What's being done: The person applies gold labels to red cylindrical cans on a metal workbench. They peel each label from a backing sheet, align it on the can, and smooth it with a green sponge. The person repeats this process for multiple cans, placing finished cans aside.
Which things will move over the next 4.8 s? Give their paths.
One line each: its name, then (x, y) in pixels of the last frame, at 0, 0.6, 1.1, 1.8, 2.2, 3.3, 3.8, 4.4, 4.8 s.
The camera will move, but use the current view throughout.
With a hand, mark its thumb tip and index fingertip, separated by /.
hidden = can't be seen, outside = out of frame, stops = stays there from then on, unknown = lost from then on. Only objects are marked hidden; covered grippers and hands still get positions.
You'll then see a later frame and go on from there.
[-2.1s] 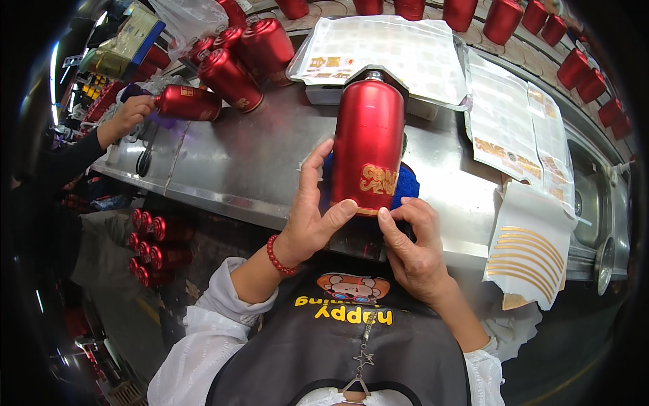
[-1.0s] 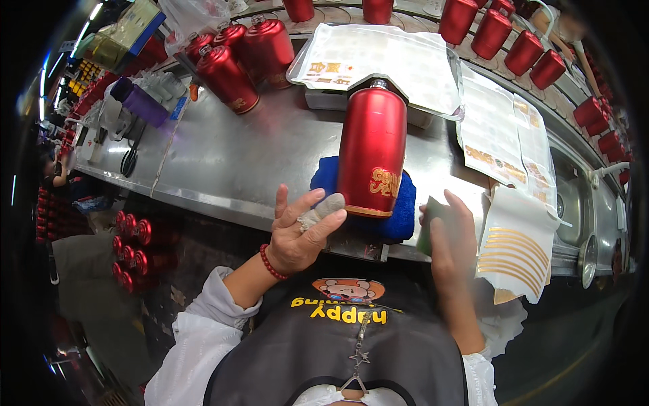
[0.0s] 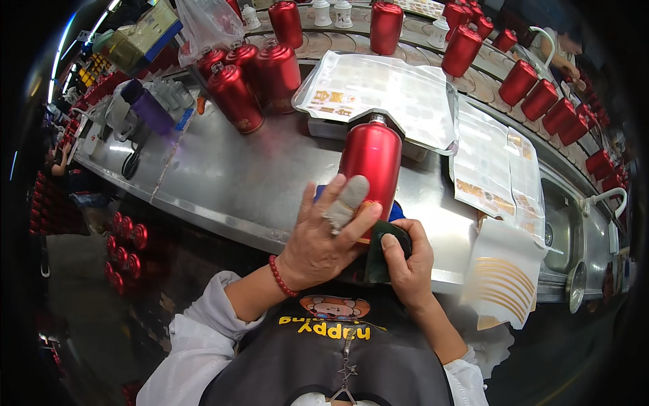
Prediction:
red metallic bottle: (369, 175) (359, 181) (347, 191) (347, 192) (359, 191) (360, 182) stops
green scraper sponge: (384, 250) (421, 225) hidden hidden hidden hidden hidden hidden hidden
square gold label: (526, 152) (526, 152) (528, 154) (537, 174) (497, 152) (368, 160) (374, 168) (369, 163) (368, 165)
left hand: (358, 240)/(366, 201) (349, 242)/(326, 185) (340, 258)/(312, 194) (339, 257)/(310, 193) (352, 253)/(321, 187) (346, 172)/(340, 140) (363, 163)/(347, 131) (361, 155)/(351, 134) (360, 163)/(349, 134)
right hand: (384, 236)/(388, 229) (426, 240)/(422, 215) (529, 173)/(523, 160) (540, 172)/(544, 175) (502, 153)/(505, 154) (375, 156)/(384, 147) (399, 155)/(395, 140) (377, 199)/(382, 159) (375, 204)/(380, 163)

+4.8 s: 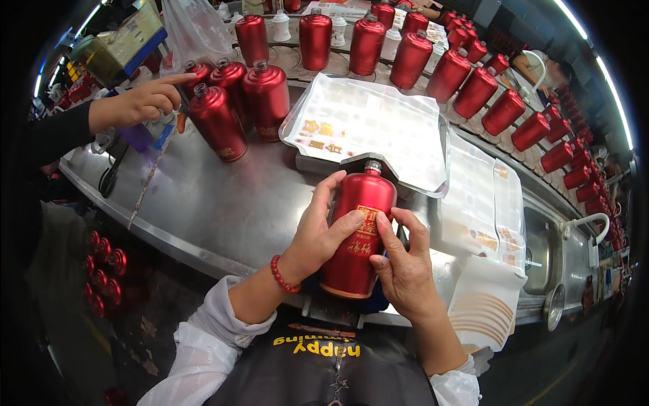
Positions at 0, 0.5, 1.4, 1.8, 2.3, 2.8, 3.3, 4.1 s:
green scraper sponge: hidden hidden hidden hidden hidden hidden (419, 223) (406, 197)
left hand: (356, 212)/(345, 175) (358, 216)/(344, 176) (327, 202)/(340, 176) (362, 220)/(345, 174) (363, 221)/(346, 176) (331, 248)/(325, 191) (364, 257)/(391, 212) (349, 245)/(369, 209)
right hand: (370, 256)/(378, 216) (370, 255)/(376, 216) (373, 261)/(378, 222) (370, 262)/(372, 225) (371, 260)/(373, 224) (371, 258)/(370, 247) (418, 204)/(422, 203) (392, 185)/(401, 179)

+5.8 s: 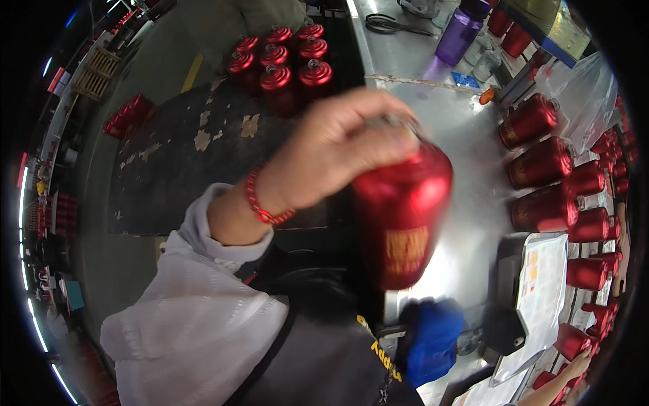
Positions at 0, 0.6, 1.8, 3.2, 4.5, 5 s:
red metallic bottle: (402, 208) (323, 120) (329, 107) stops
red metallic bottle: (572, 341) (554, 401) (460, 354) (473, 357) (474, 355) (467, 350)
gold two-character label: (541, 272) (541, 272) (541, 272) (541, 272) (552, 343) outside
left hand: (404, 146)/(417, 137) (325, 99)/(318, 92) (503, 347)/(490, 358) (487, 336)/(498, 319) (490, 333)/(498, 317) (411, 357)/(483, 323)

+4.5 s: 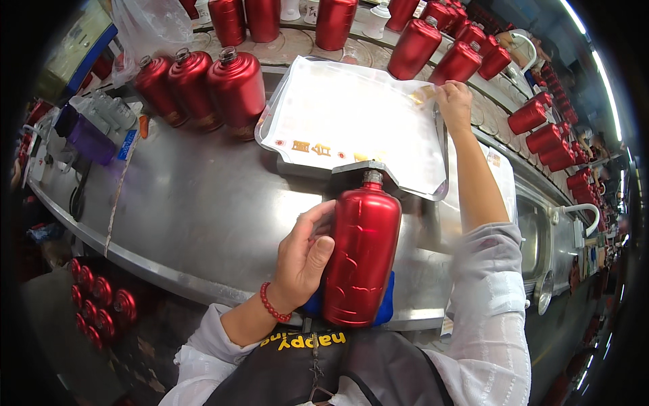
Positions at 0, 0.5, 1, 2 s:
gold two-character label: (422, 95) (469, 231) (388, 303) (374, 271)
left hand: (329, 241)/(332, 203) (350, 311)/(323, 236) (356, 317)/(330, 237) (346, 249)/(332, 196)
right hand: (436, 88)/(439, 88) (481, 168)/(492, 169) (400, 232)/(414, 223) (374, 207)/(393, 201)

